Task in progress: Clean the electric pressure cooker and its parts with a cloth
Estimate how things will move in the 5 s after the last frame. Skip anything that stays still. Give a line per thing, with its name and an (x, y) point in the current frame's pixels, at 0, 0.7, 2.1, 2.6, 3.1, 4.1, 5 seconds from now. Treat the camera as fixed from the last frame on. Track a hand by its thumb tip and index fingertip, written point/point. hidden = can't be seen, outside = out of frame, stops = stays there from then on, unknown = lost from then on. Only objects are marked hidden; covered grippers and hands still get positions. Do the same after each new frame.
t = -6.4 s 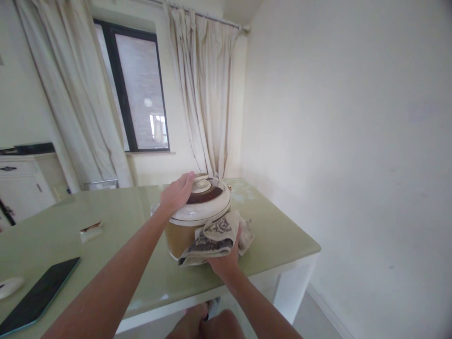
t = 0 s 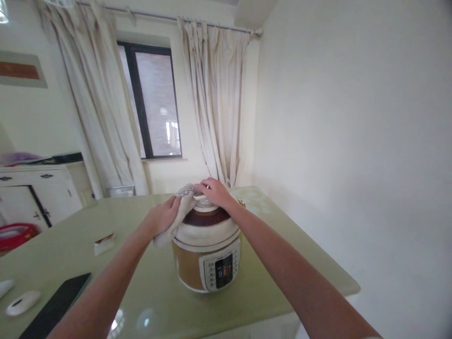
beige patterned cloth: (178, 209) (207, 224) (196, 277) hidden hidden (198, 233) (201, 232)
left hand: (181, 203)/(183, 202) (220, 228)/(218, 217) (209, 284)/(191, 261) unknown
right hand: (193, 184)/(199, 192) (199, 180)/(197, 190) (195, 187)/(199, 194) (194, 189)/(197, 195) (190, 197)/(196, 194) (202, 178)/(200, 188) (191, 189)/(199, 195)

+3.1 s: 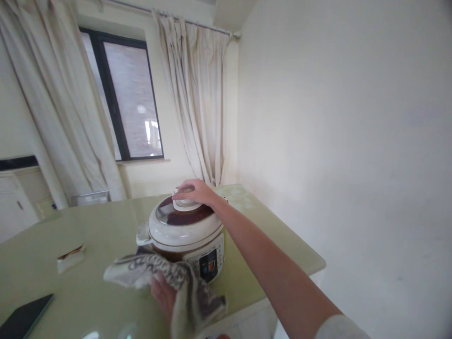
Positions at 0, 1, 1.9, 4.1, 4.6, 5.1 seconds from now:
beige patterned cloth: hidden (180, 233) (183, 233) (168, 248) (168, 265) (187, 274)
right hand: (171, 198)/(177, 194) (183, 177)/(182, 188) (172, 189)/(181, 195) (171, 199)/(177, 194) (169, 202)/(178, 195) (169, 202)/(178, 195)

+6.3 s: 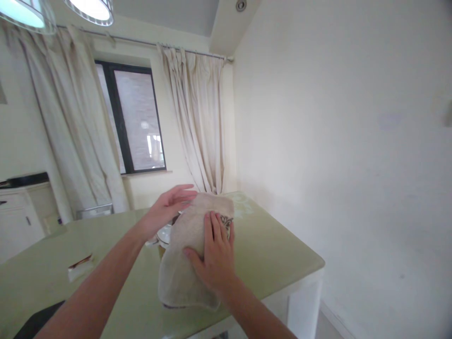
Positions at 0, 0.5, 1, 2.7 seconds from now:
beige patterned cloth: (194, 250) (219, 218) hidden (246, 270)
pressure cooker lid: (177, 226) (177, 226) (177, 226) (187, 221)
left hand: (191, 202)/(195, 188) (190, 195)/(191, 200) (194, 197)/(190, 195) unknown
right hand: (184, 249)/(203, 213) (204, 200)/(203, 196) unknown

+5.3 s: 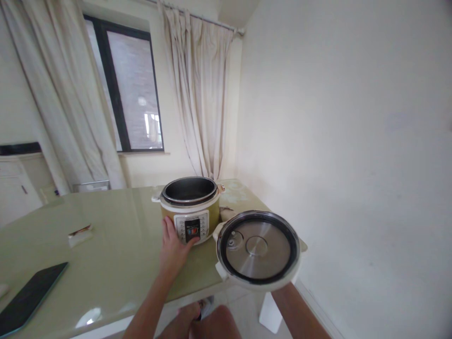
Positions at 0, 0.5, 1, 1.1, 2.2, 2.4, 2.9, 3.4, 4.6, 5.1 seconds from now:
beige patterned cloth: (227, 214) (227, 214) (227, 214) (234, 232) (183, 247) (182, 250) (180, 243) (198, 264) (171, 229) (206, 232)
pressure cooker lid: hidden hidden (193, 250) (189, 242) (184, 250) (184, 249) (183, 249) (184, 247) (185, 251) (183, 247)
gold and white pressure cooker body: (191, 216) (200, 200) stops
left hand: (197, 235)/(167, 218) (177, 231)/(186, 237) (165, 248)/(169, 246) (163, 251)/(164, 245) (152, 250)/(151, 247) (147, 248)/(149, 247) stops

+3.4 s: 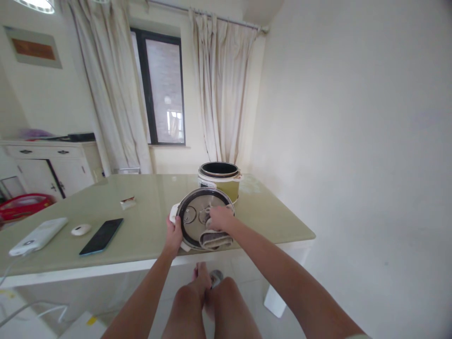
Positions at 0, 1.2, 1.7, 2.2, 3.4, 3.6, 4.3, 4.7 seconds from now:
beige patterned cloth: (215, 231) (196, 201) (223, 208) (217, 236) (214, 226) (215, 225) (214, 219) (214, 224)
right hand: (208, 226)/(210, 219) (185, 205)/(185, 197) (217, 210)/(214, 201) (204, 240)/(208, 226) (203, 236)/(206, 211) (208, 243)/(205, 210) (209, 224)/(207, 205) (208, 234)/(206, 217)

